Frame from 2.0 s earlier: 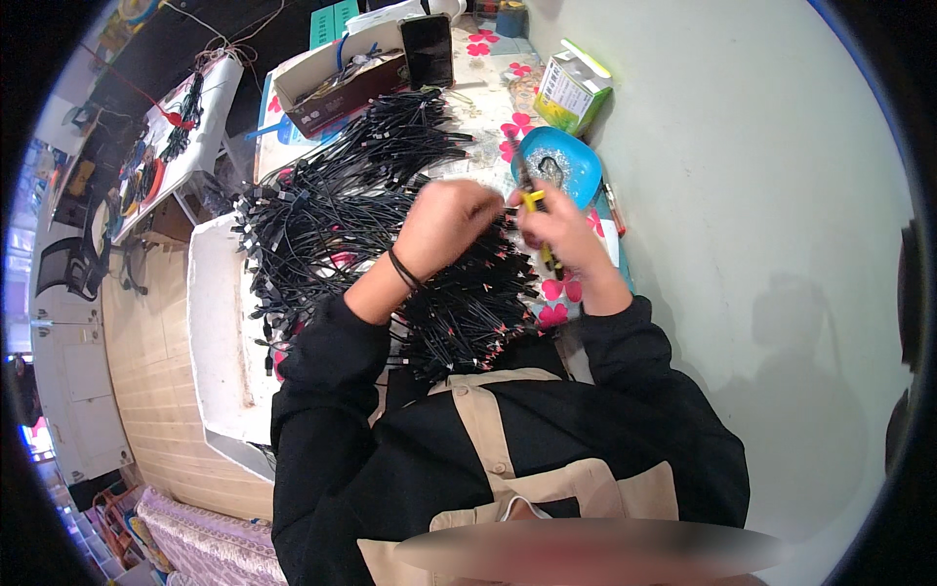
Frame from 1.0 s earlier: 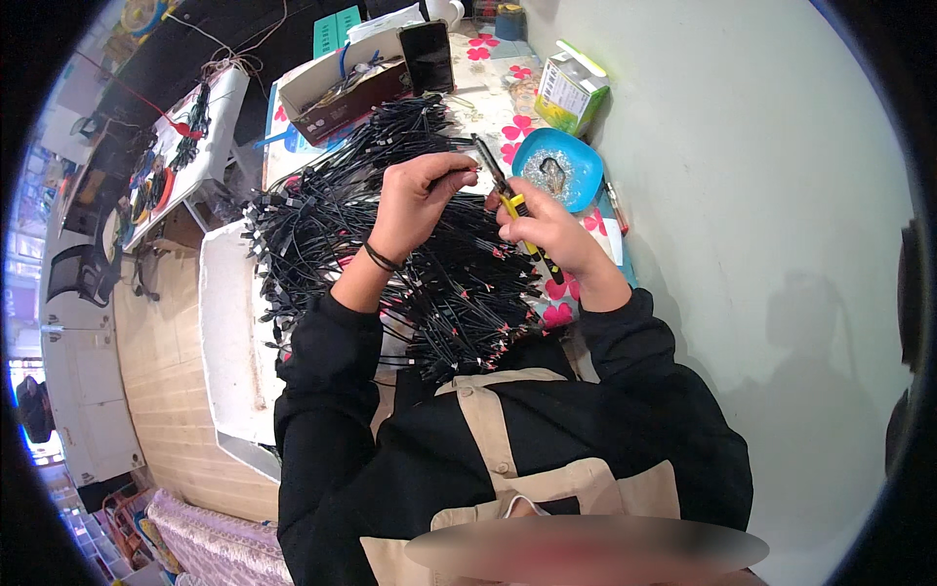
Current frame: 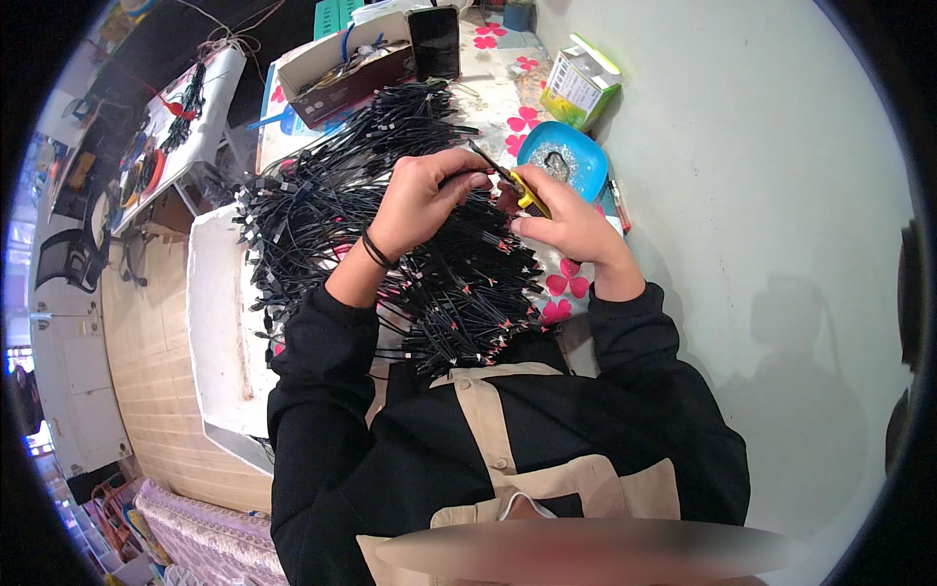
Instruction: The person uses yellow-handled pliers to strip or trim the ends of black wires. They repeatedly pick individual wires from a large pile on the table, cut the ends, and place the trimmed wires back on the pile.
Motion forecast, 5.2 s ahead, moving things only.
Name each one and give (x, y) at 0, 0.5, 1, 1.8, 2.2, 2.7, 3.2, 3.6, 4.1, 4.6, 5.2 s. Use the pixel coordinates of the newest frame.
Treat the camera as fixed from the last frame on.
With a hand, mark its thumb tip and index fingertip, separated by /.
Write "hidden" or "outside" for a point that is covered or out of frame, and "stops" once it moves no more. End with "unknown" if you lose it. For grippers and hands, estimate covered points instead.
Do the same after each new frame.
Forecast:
yellow-handled pliers: (524, 196) (519, 170) (425, 241) (430, 247) (522, 248) (564, 249) (524, 240) (534, 227) (536, 222) (535, 228) (576, 213)
black wire: (417, 188) (332, 173) (264, 111) (358, 22) hidden hidden hidden hidden hidden hidden hidden
black wire: hidden hidden hidden hidden hidden (407, 115) (429, 221) (444, 208) (449, 208) (453, 223) (436, 228)
left hand: (484, 178)/(485, 169) (387, 112)/(402, 106) (168, 33)/(183, 12) outside (461, 100)/(461, 93) (461, 106)/(459, 98) (494, 210)/(493, 199) (511, 200)/(511, 193) (515, 197)/(513, 190) (511, 195)/(511, 183) (510, 231)/(506, 206)
right hand: (516, 226)/(501, 184) (515, 203)/(486, 163) (445, 262)/(416, 205) (449, 266)/(423, 223) (529, 280)/(511, 219) (547, 272)/(540, 219) (522, 274)/(494, 235) (528, 257)/(507, 223) (527, 246)/(517, 231) (522, 253)/(511, 223) (567, 232)/(552, 209)

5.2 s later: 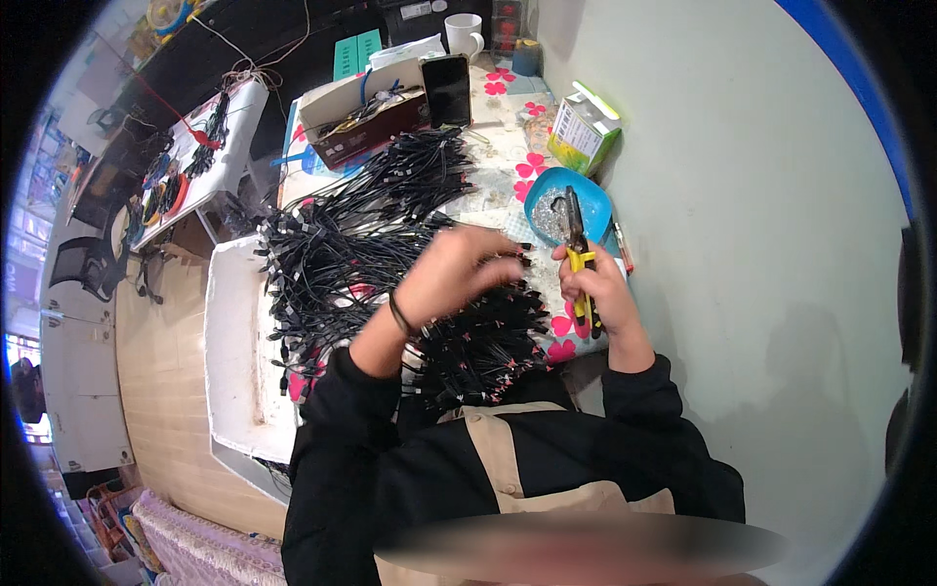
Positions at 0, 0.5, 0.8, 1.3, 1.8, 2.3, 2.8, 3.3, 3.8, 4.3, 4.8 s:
yellow-handled pliers: (578, 256) (567, 267) (547, 258) (527, 263) (532, 266) (531, 264) (530, 268) (563, 253) (545, 252) (519, 261) (521, 257)
black wire: hidden (417, 172) (407, 225) (441, 266) (445, 268) (452, 265) (450, 269) hidden hidden hidden hidden
black wire: hidden hidden hidden hidden hidden hidden hidden (425, 189) (418, 200) (430, 258) (432, 259)
left hand: (515, 275)/(512, 251) (456, 164)/(456, 160) (459, 207)/(466, 192) (499, 244)/(500, 236) (502, 243)/(504, 240) (506, 242)/(502, 229) (501, 244)/(499, 235) (470, 192)/(463, 185) (465, 181)/(469, 179) (489, 239)/(491, 226) (491, 238)/(491, 225)
right hand: (570, 275)/(556, 253) (559, 293)/(546, 267) (541, 289)/(522, 257) (519, 294)/(502, 258) (527, 295)/(513, 265) (518, 294)/(514, 267) (517, 291)/(514, 269) (550, 272)/(541, 257) (537, 276)/(524, 253) (513, 291)/(499, 263) (510, 285)/(501, 266)

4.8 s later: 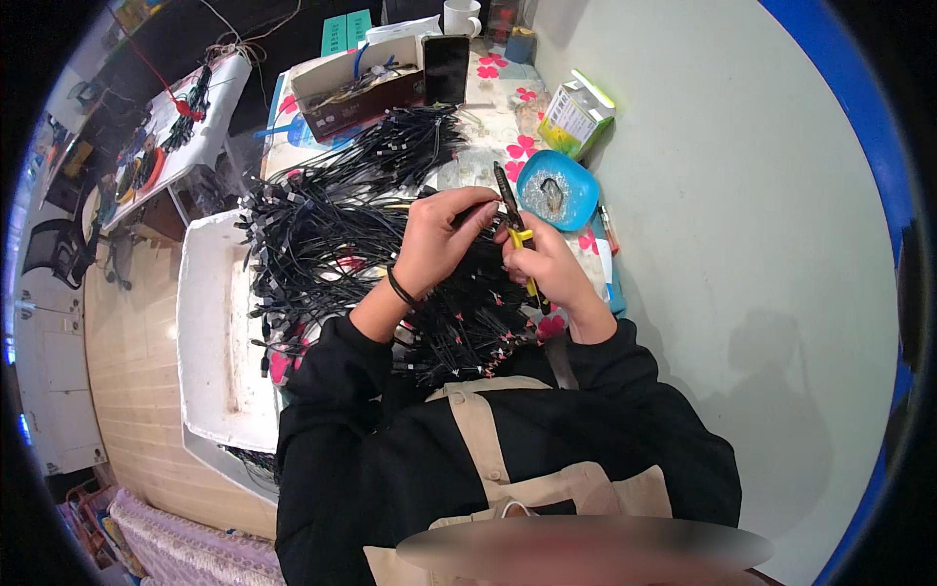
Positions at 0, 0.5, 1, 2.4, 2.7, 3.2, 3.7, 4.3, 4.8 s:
yellow-handled pliers: (518, 231) (509, 234) (549, 223) (541, 247) (539, 244) (544, 242) (542, 243) (545, 242) (565, 243)
black wire: hidden hidden (409, 142) (354, 125) (393, 148) (470, 222) (476, 232) (473, 238) hidden
left hand: (493, 209)/(492, 198) (489, 206)/(488, 196) (452, 128)/(445, 130) (366, 98)/(384, 83) (437, 129)/(453, 100) (527, 211)/(528, 199) (527, 215)/(529, 205) (530, 235)/(527, 224) (445, 108)/(437, 106)
right hand: (507, 258)/(497, 240) (497, 256)/(495, 238) (540, 242)/(527, 222) (531, 274)/(520, 246) (528, 264)/(521, 245) (533, 260)/(520, 238) (526, 260)/(520, 238) (536, 253)/(529, 241) (557, 257)/(548, 240)

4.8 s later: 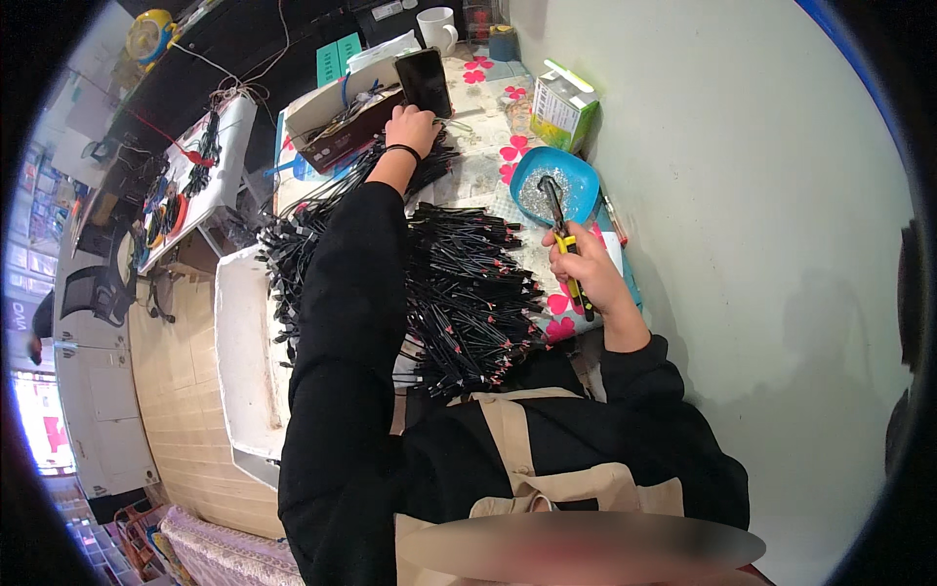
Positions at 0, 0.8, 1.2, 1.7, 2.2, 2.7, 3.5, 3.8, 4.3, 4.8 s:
yellow-handled pliers: (564, 242) (551, 261) (541, 258) (540, 251) (544, 254) (543, 259) (563, 248) (542, 236) (526, 228) (529, 233)
black wire: hidden (393, 218) (462, 258) (470, 257) (471, 258) (468, 260) hidden hidden hidden hidden
black wire: hidden hidden hidden hidden hidden hidden (415, 155) (419, 182) (453, 231) (453, 232)
left hand: (436, 122)/(428, 120) (452, 195)/(453, 179) (512, 229)/(513, 217) (522, 229)/(522, 215) (521, 228)/(519, 219) (522, 234)/(520, 226) (449, 148)/(453, 143) (464, 160)/(467, 150) (501, 207)/(501, 200) (504, 212)/(505, 207)
right hand: (556, 258)/(547, 241) (543, 284)/(530, 261) (529, 281)/(514, 248) (526, 275)/(518, 249) (533, 275)/(523, 260) (535, 281)/(524, 262) (551, 269)/(544, 249) (533, 256)/(522, 237) (517, 248)/(511, 236) (523, 251)/(516, 240)

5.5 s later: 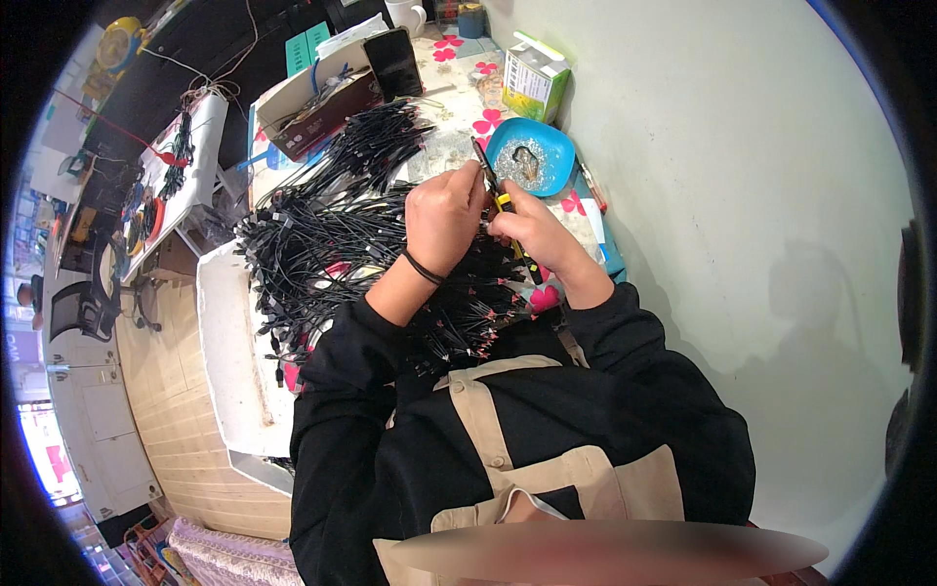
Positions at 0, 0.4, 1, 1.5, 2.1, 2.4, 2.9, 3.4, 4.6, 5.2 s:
yellow-handled pliers: (501, 201) (512, 203) (545, 199) (499, 182) (495, 190) (496, 187) (492, 193) (597, 235) (567, 353) (556, 346)
black wire: hidden hidden (392, 132) (403, 177) (413, 191) (417, 192) (422, 199) hidden hidden hidden
left hand: (481, 178)/(476, 173) (488, 196)/(483, 191) (424, 126)/(423, 125) (447, 150)/(450, 138) (467, 170)/(467, 161) (466, 165)/(463, 155) (469, 166)/(463, 161) (449, 258)/(461, 230) (442, 401)/(439, 391) (366, 329)/(376, 299)
right hand: (489, 221)/(491, 213) (503, 218)/(497, 208) (533, 215)/(525, 200) (491, 203)/(477, 187) (490, 211)/(482, 197) (488, 207)/(475, 200) (480, 213)/(479, 206) (580, 253)/(572, 234) (561, 368)/(551, 346) (549, 366)/(533, 333)

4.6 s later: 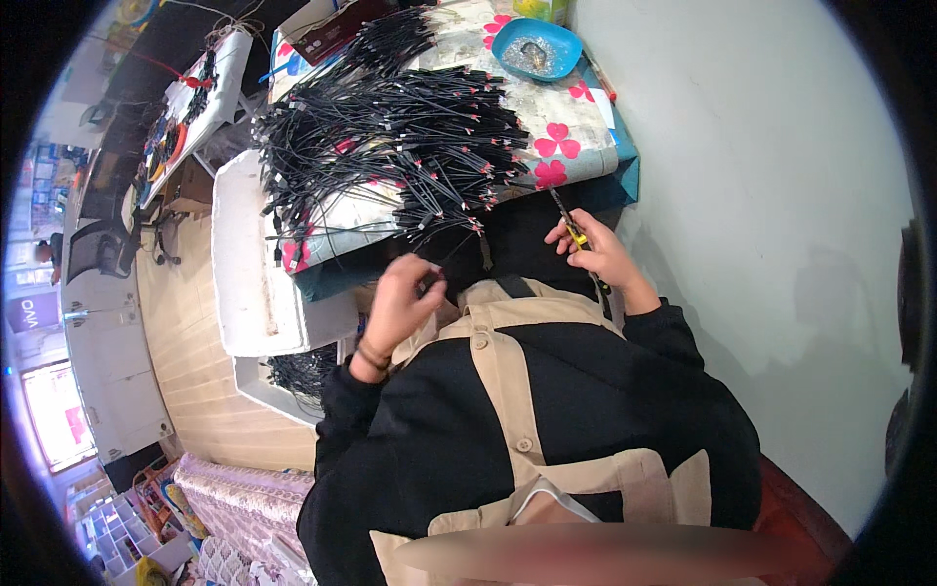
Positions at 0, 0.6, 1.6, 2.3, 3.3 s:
yellow-handled pliers: (577, 240) (562, 223) (535, 59) (510, 50) (535, 67)
black wire: hidden hidden (410, 33) (446, 44) (432, 90)
left hand: (439, 280)/(437, 269) (353, 156)/(364, 119) (452, 17)/(453, 16) (490, 26)/(486, 19) (487, 83)/(488, 75)
right hand: (569, 256)/(559, 232) (555, 244)/(538, 208) (524, 72)/(512, 58) (496, 60)/(493, 55) (525, 76)/(518, 77)

